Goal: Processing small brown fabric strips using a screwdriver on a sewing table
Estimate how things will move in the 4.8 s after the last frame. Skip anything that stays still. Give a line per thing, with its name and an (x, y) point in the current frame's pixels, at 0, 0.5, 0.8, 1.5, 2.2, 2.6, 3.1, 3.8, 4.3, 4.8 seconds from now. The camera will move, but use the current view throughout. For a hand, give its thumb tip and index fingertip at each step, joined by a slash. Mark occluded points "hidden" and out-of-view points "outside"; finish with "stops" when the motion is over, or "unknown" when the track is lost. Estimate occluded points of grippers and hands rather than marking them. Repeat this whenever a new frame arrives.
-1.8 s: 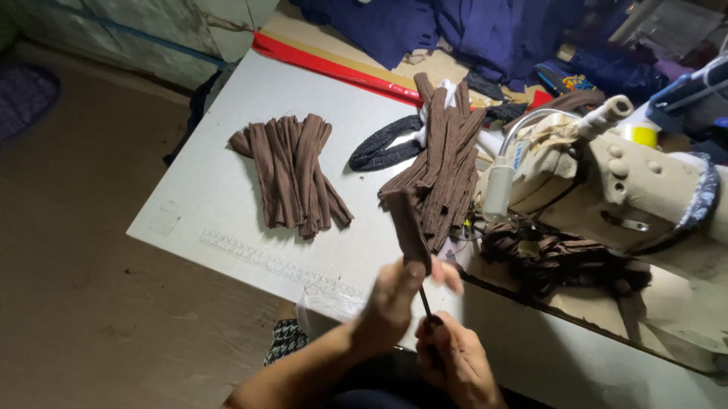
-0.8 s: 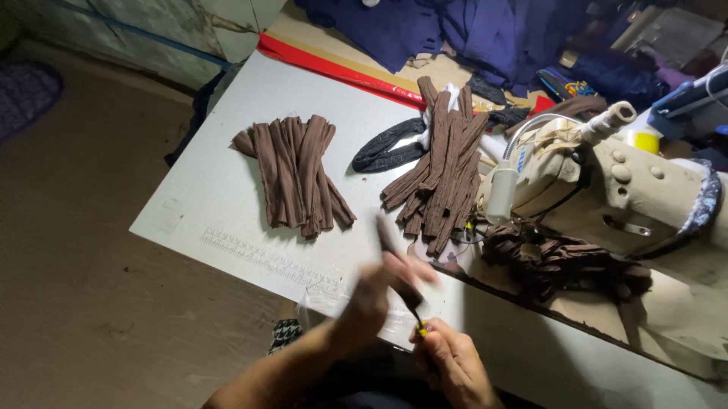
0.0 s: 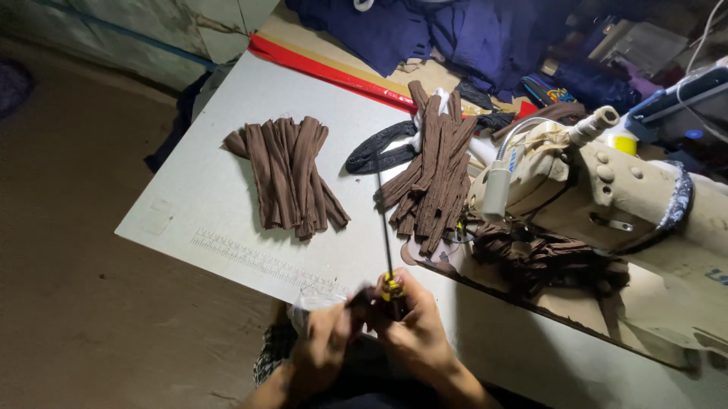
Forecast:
screwdriver with yellow and black handle: (388, 257) (360, 276) (409, 323) (353, 367) (449, 298) (479, 289) (477, 287) (483, 290) (482, 291) (494, 298)
brown fabric strip: (364, 302) (347, 323) (380, 284) hidden hidden hidden hidden hidden hidden hidden
brown fabric strip: hidden hidden hidden (340, 210) (350, 277) (370, 268) (371, 268) (375, 269) (375, 270) (385, 276)
left hand: (339, 318)/(354, 325) (337, 378)/(328, 357) (401, 261)/(402, 266) (338, 210)/(363, 195) (365, 254)/(369, 230) (371, 251)/(367, 225) (375, 249)/(364, 229) (379, 250)/(366, 231) (379, 252)/(366, 234) (391, 269)/(383, 248)
right hand: (364, 309)/(378, 300) (346, 331)/(360, 315) (402, 333)/(399, 318) (388, 391)/(393, 382) (476, 328)/(482, 299) (516, 314)/(528, 285) (513, 313)/(525, 284) (520, 311)/(531, 286) (519, 314)/(532, 288) (546, 333)/(555, 290)

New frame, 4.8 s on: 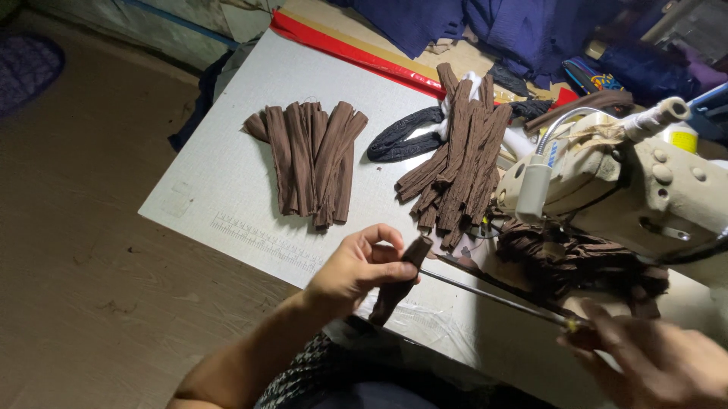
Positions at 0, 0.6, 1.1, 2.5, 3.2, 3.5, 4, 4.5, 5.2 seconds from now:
screwdriver with yellow and black handle: (518, 307) (536, 318) (524, 316) (429, 298) (430, 295) (428, 272) (419, 264) (501, 283) (377, 363)
brown fabric strip: (402, 278) (408, 294) (384, 286) (406, 222) (419, 254) (425, 264) (340, 286) (433, 236) (470, 169)
left hand: (409, 271)/(401, 249) (428, 297)/(448, 272) (422, 281)/(448, 274) (429, 265)/(453, 270) (425, 262)/(443, 288) (437, 284)/(451, 306) (352, 270)/(338, 314) (330, 335)/(327, 345) (490, 117)/(503, 101)
right hand: (572, 348)/(587, 304) (590, 350)/(601, 306) (567, 347)/(581, 312) (442, 321)/(415, 325) (439, 315)/(428, 328) (441, 310)/(447, 335) (389, 311)/(392, 275) (448, 304)/(474, 297) (388, 391)/(411, 388)

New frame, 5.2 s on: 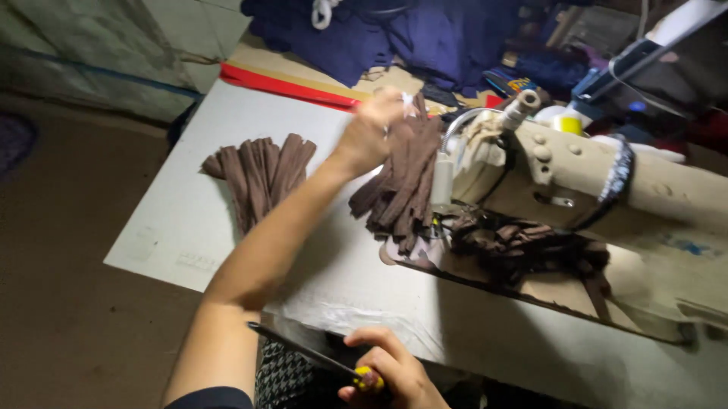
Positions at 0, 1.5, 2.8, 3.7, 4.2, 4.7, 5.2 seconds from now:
screwdriver with yellow and black handle: (330, 362) (388, 268) (452, 295) (445, 292) (457, 308) (461, 306) (455, 306)
brown fabric strip: hidden (344, 277) (326, 283) (337, 279) (349, 290) (347, 310) (354, 299)
left hand: (410, 129)/(417, 114) (341, 272)/(343, 263) (331, 271)/(331, 251) (338, 274)/(334, 244) (350, 296)/(351, 270) (362, 306)/(383, 297) (360, 297)/(386, 287)
right hand: (342, 387)/(363, 381) (364, 313)/(376, 321) (484, 309)/(491, 289) (494, 304)/(495, 284) (516, 331)/(510, 302) (514, 324)/(512, 298) (500, 325)/(499, 296)

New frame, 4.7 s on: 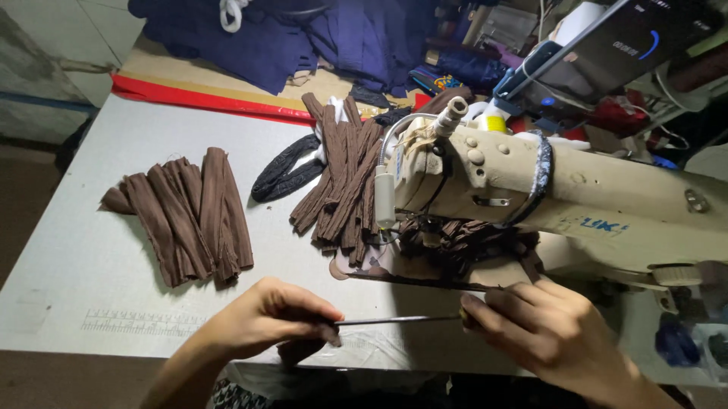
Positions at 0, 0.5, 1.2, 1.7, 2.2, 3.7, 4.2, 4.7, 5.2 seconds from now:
screwdriver with yellow and black handle: (421, 318) (415, 318) (411, 322) (387, 304) (346, 327) (355, 343) (355, 341) (369, 333) (366, 318)
brown fabric strip: (305, 343) (308, 334) (293, 331) (308, 261) (285, 246) (325, 290) (317, 293) (362, 306) (305, 321)
left hand: (321, 336)/(341, 321) (316, 328)/(344, 310) (318, 327)/(332, 317) (295, 286)/(295, 280) (273, 251)/(316, 262) (300, 301)/(340, 312) (272, 295)/(313, 306) (336, 314)/(368, 323) (266, 337)/(300, 350)
right hand: (472, 326)/(467, 302) (459, 328)/(455, 301) (459, 337)/(456, 310) (408, 331)/(411, 306) (366, 367)/(363, 346) (365, 370)/(352, 366) (367, 370)/(352, 362) (371, 354)/(357, 328) (340, 376)/(366, 369)

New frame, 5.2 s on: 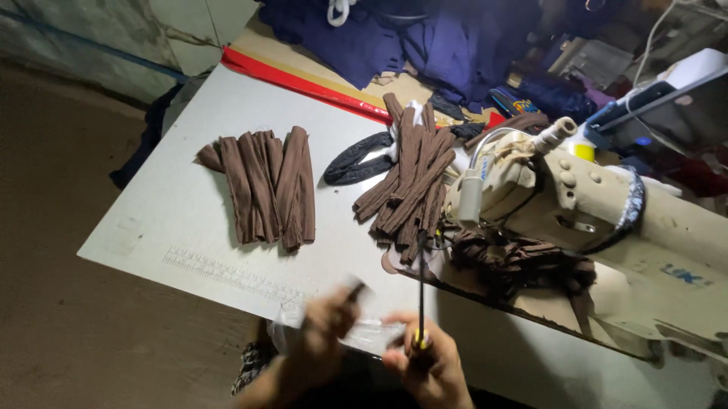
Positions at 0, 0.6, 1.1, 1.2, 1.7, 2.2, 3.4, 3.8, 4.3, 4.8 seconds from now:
screwdriver with yellow and black handle: (421, 309) (459, 295) (459, 334) (449, 337) (386, 327) (401, 314) (447, 289) (444, 291) (468, 317) (465, 314)
brown fabric strip: (350, 301) (397, 328) (410, 221) (415, 200) stops
brown fabric strip: (293, 184) (293, 184) (293, 184) (293, 184) (287, 181) (296, 281) (339, 276) (342, 279) (349, 298) (354, 301)
left hand: (327, 303)/(351, 324) (342, 395)/(340, 376) (421, 204)/(430, 180) (389, 156)/(389, 134) (297, 148)/(296, 152) (307, 274)/(310, 268) (345, 260)/(350, 260) (347, 267)/(354, 264) (353, 300)/(363, 293) (382, 316)/(390, 298)
right hand: (389, 355)/(412, 356) (400, 347)/(429, 339) (405, 356)/(431, 365) (401, 359)/(427, 366) (364, 369)/(379, 361) (396, 357)/(408, 342) (487, 310)/(492, 285) (483, 309)/(487, 286) (514, 337)/(518, 302) (508, 328)/(505, 297)

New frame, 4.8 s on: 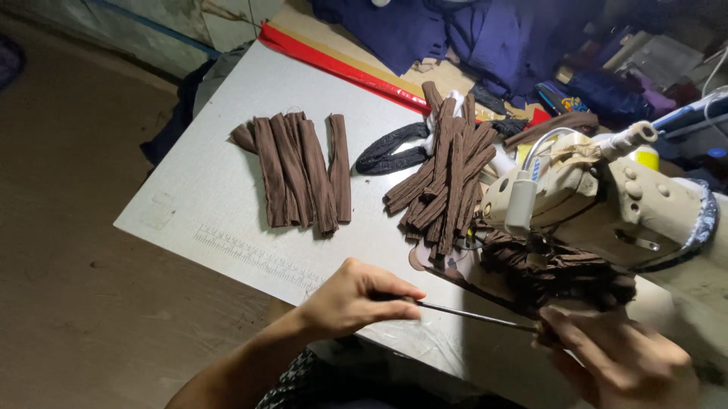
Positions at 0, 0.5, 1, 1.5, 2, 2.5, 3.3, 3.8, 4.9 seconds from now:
screwdriver with yellow and black handle: (500, 323) (510, 346) (508, 341) (474, 301) (413, 305) (399, 313) (414, 305) (419, 313) outside
brown fabric strip: (387, 299) (401, 329) (395, 318) (390, 251) (372, 227) (374, 242) (393, 238) (406, 282) (598, 367)
left hand: (416, 318)/(425, 299) (408, 333)/(418, 320) (402, 321)/(416, 307) (364, 245)/(359, 235) (366, 218)/(400, 228) (370, 251)/(410, 267) (405, 269)/(418, 242) (398, 274)/(420, 288) (354, 342)/(327, 348)
right hand: (547, 342)/(548, 310) (566, 383)/(566, 336) (555, 364)/(562, 334) (490, 329)/(502, 305) (424, 349)/(426, 314) (410, 347)/(390, 330) (422, 336)/(407, 316) (418, 333)/(405, 332) (615, 367)/(644, 363)

